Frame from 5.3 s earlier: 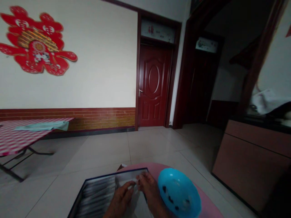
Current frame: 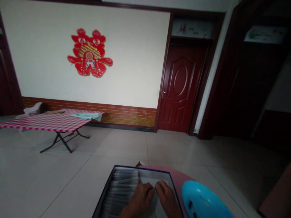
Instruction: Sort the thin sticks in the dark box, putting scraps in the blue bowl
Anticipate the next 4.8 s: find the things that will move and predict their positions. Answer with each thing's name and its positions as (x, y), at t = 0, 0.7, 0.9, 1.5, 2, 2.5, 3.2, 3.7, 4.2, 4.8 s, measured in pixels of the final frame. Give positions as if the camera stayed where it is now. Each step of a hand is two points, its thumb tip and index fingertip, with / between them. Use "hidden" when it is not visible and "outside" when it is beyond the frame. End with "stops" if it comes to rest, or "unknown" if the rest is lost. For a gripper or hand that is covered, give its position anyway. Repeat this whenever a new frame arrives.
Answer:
clear pen barrel: (154, 190) (154, 190) (154, 190) (156, 188) (120, 198) (128, 195) (128, 217) hidden hidden hidden
clear pen barrel: hidden hidden hidden hidden (145, 198) (145, 198) (145, 198) (147, 195) (150, 188) (152, 182)
left hand: (153, 190)/(154, 197) (154, 191)/(155, 197) (153, 192)/(155, 198) (153, 190)/(157, 192) (121, 174)/(117, 172) (119, 181)/(115, 179) outside outside (145, 192)/(144, 193) (150, 181)/(149, 176)
right hand: (156, 184)/(156, 190) (156, 183)/(156, 192) (155, 184)/(157, 193) (158, 179)/(159, 196) (151, 188)/(152, 199) (141, 210)/(138, 209) outside (147, 215)/(146, 216) (143, 204)/(141, 210) (164, 196)/(157, 192)

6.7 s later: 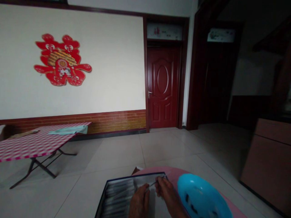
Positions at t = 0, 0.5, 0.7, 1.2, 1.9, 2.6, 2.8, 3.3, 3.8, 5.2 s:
clear pen barrel: (147, 188) (149, 191) (149, 193) (149, 190) (147, 191) (149, 193) (149, 193) (148, 191) (150, 192) (152, 193)
small black pen tip: hidden hidden hidden hidden hidden (186, 199) (187, 198) (162, 180) (153, 187) (155, 193)
left hand: (146, 191)/(149, 185) (149, 191)/(152, 196) (148, 193)/(151, 199) (149, 193)/(150, 184) (148, 192)/(150, 186) (149, 194)/(151, 188) (150, 195)/(152, 189) (149, 192)/(151, 187) (150, 194)/(152, 188) (149, 194)/(152, 195)
right hand: (160, 178)/(157, 184) (151, 185)/(149, 183) (162, 175)/(158, 178) (151, 185)/(150, 188) (173, 182)/(169, 182) (192, 199)/(191, 197) (190, 195)/(193, 195) (165, 181)/(161, 181) (156, 186)/(154, 182) (154, 190)/(153, 194)

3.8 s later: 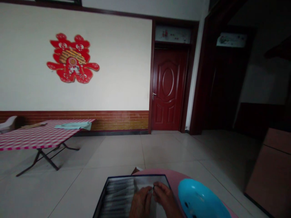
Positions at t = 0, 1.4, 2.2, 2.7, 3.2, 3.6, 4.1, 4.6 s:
clear pen barrel: (150, 192) (152, 194) (152, 195) (152, 195) (152, 196) (151, 196) (140, 184) (150, 189)
small black pen tip: (153, 188) (154, 194) hidden hidden hidden hidden hidden hidden
left hand: (150, 194)/(152, 188) (149, 195)/(152, 196) (149, 197)/(151, 199) (149, 198)/(151, 199) (149, 198)/(151, 200) (149, 196)/(152, 195) (146, 184)/(147, 189) (145, 191)/(147, 183)
right hand: (156, 187)/(155, 183) (153, 191)/(152, 195) (154, 193)/(153, 200) (153, 192)/(153, 200) (154, 192)/(153, 201) (153, 191)/(152, 201) (151, 191)/(150, 204) (159, 195)/(154, 195)

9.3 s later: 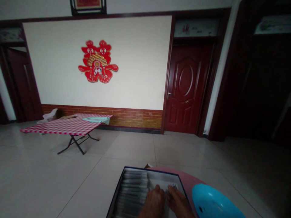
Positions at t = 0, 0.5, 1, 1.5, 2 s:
clear pen barrel: (165, 193) (141, 176) hidden hidden hidden
clear pen barrel: hidden (155, 198) (155, 198) (160, 202) (163, 194)
left hand: (161, 197)/(164, 199) (140, 176)/(142, 179) (140, 176)/(144, 174) (154, 182)/(159, 179) (157, 187)/(160, 185)
right hand: (172, 193)/(169, 189) (168, 184)/(165, 185) (165, 207)/(162, 207) (163, 211)/(162, 208) (167, 202)/(164, 199)

